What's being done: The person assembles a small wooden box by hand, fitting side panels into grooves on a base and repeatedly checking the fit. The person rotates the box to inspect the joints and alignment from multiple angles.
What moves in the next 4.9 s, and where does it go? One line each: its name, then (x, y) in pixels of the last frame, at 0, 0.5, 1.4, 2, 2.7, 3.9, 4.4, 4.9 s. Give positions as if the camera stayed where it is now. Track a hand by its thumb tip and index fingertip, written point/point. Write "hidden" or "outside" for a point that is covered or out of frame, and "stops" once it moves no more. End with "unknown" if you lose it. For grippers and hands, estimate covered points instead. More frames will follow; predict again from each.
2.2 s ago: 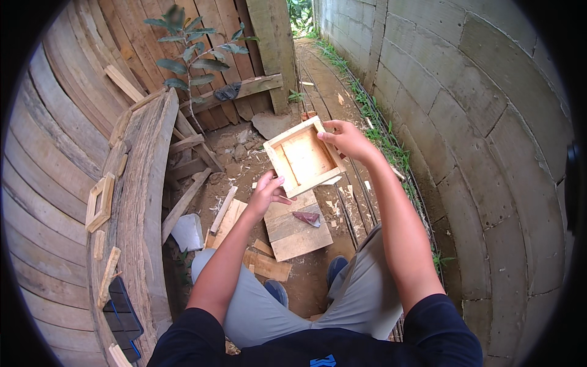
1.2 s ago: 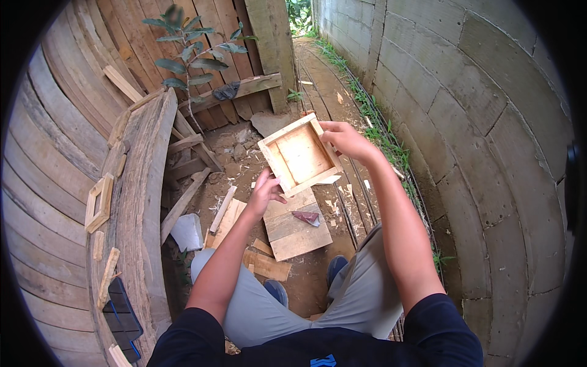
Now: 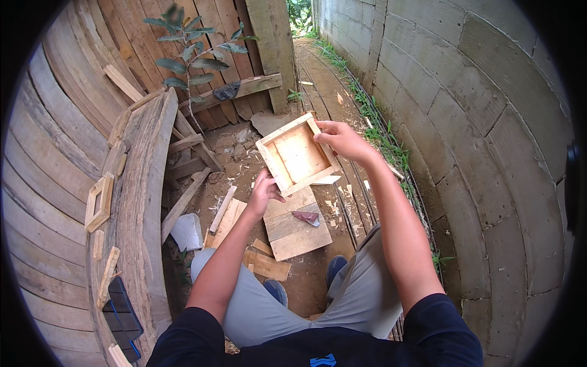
small square wooden box: (297, 154) (297, 154) (302, 158) (300, 172) (307, 188) (307, 167) (288, 170) (295, 177)
left hand: (274, 176)/(279, 167) (279, 175)/(280, 167) (282, 175)/(283, 166) (279, 172)/(278, 174) (285, 180)/(281, 175) (281, 172)/(273, 165) (270, 172)/(273, 168) (277, 175)/(275, 168)
right hand: (319, 138)/(315, 126) (318, 137)/(317, 125) (308, 144)/(318, 134) (311, 158)/(321, 148) (321, 186)/(325, 172) (317, 158)/(322, 147) (307, 162)/(314, 141) (315, 164)/(312, 146)

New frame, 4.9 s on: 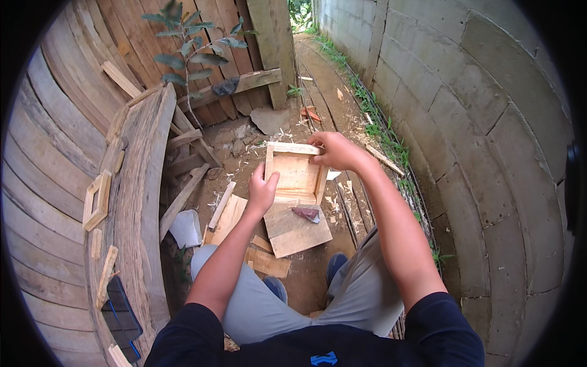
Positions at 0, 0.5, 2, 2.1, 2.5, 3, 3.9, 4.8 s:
small square wooden box: (295, 173) (298, 175) (234, 148) (234, 148) (247, 147) (265, 147) (233, 190) (238, 197)
left hand: (277, 172)/(275, 164) (282, 173)/(278, 167) (191, 161)/(196, 160) (191, 163)/(195, 162) (198, 164)/(202, 166) (208, 168)/(207, 172) (183, 197)/(188, 183) (190, 194)/(193, 193)
right hand: (315, 161)/(312, 142) (318, 160)/(304, 146) (250, 127)/(247, 121) (248, 129)/(243, 124) (263, 132)/(260, 135) (281, 119)/(281, 121) (255, 171)/(250, 163) (245, 178)/(250, 183)

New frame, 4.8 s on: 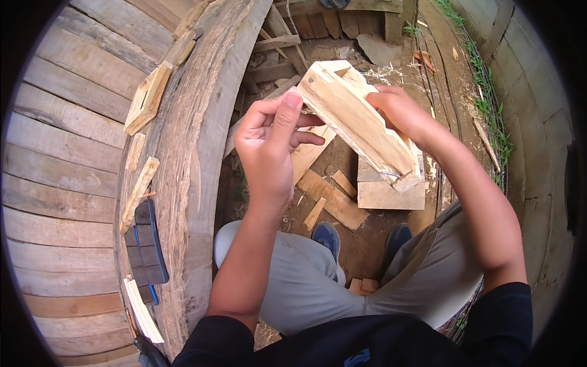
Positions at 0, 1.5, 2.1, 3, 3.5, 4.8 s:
small square wooden box: (360, 124) (347, 116) (343, 96) (328, 80) (328, 76) (332, 84)
left hand: (296, 98)/(299, 99) (321, 118)/(286, 87) (303, 105)/(296, 95) (271, 98)/(271, 94) (273, 100)/(280, 92) (278, 96)/(277, 94)
right hand: (368, 101)/(369, 110) (367, 95)/(365, 102) (379, 76)/(372, 82) (389, 72)/(386, 56) (389, 63)/(386, 40) (381, 70)/(375, 63)

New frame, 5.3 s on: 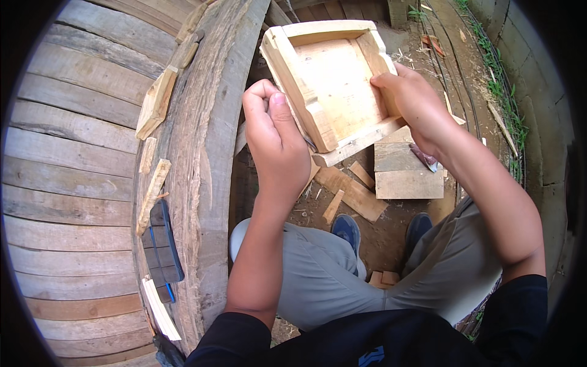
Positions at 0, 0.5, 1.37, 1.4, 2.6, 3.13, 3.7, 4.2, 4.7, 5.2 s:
small square wooden box: (334, 88) (357, 58) (333, 74) (333, 73) (336, 71) (335, 79) (348, 65) (339, 69) (336, 77) (344, 68)
left hand: (279, 93)/(284, 92) (257, 98)/(262, 88) (279, 89)/(277, 84) (278, 90)/(277, 84) (285, 89)/(282, 85) (283, 95)/(291, 94) (291, 90)/(287, 79) (293, 92)/(289, 87) (292, 99)/(296, 103) (273, 97)/(281, 94)
right hand: (376, 78)/(371, 79) (387, 72)/(381, 74) (381, 56)/(376, 49) (381, 54)/(376, 48) (385, 55)/(379, 50) (382, 63)/(377, 59) (389, 61)/(384, 61) (388, 52)/(382, 43) (383, 60)/(378, 53) (389, 60)/(383, 58)

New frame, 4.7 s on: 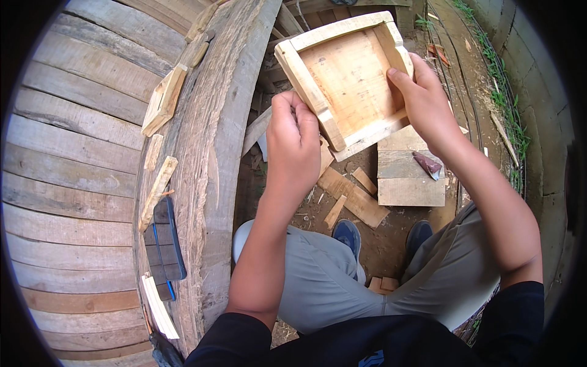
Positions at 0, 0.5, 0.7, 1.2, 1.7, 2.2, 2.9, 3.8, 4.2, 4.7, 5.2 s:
small square wooden box: (346, 83) (353, 75) (348, 82) (343, 80) (348, 80) (346, 83) (350, 78) (348, 82) (344, 80) (334, 96) (337, 96)
left hand: (303, 103)/(306, 106) (285, 99)/(293, 97) (294, 93)/(289, 85) (293, 93)/(296, 91) (290, 98)/(300, 96) (296, 92)/(291, 88) (287, 99)/(300, 100) (306, 101)/(321, 92) (317, 101)/(316, 90) (324, 110)/(302, 93) (335, 113)/(307, 93)
right hand: (393, 68)/(387, 61) (397, 69)/(392, 66) (392, 70)/(386, 67) (391, 64)/(387, 55) (391, 74)/(385, 70) (392, 67)/(387, 61) (393, 65)/(389, 59) (390, 67)/(385, 67) (387, 67)/(386, 61) (364, 102)/(374, 72) (363, 98)/(377, 63)

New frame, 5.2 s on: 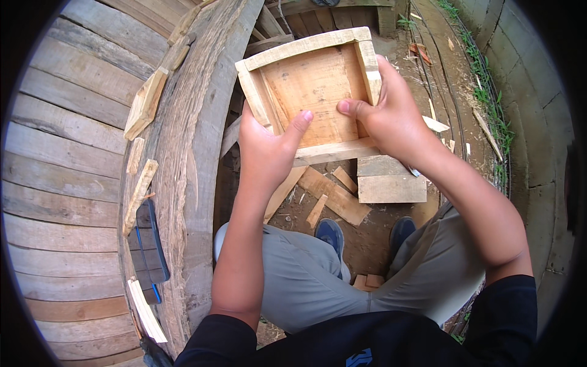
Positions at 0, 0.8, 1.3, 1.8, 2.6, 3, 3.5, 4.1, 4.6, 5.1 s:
small square wooden box: (312, 96) (315, 100) (307, 100) (306, 101) (306, 102) (307, 106) (311, 104) (320, 104) (327, 103) (325, 98)
left hand: (309, 113)/(282, 94) (301, 112)/(281, 99) (307, 118)/(267, 96) (307, 118)/(266, 94) (310, 118)/(273, 93) (315, 129)/(277, 98) (314, 129)/(275, 97) (318, 128)/(283, 95) (317, 122)/(300, 101) (281, 94)/(290, 88)
right hand: (337, 97)/(352, 62) (350, 103)/(351, 72) (336, 128)/(358, 36) (334, 132)/(361, 31) (334, 127)/(356, 23) (332, 131)/(360, 31) (344, 129)/(356, 29) (339, 100)/(368, 41) (344, 101)/(353, 72) (345, 93)/(358, 68)

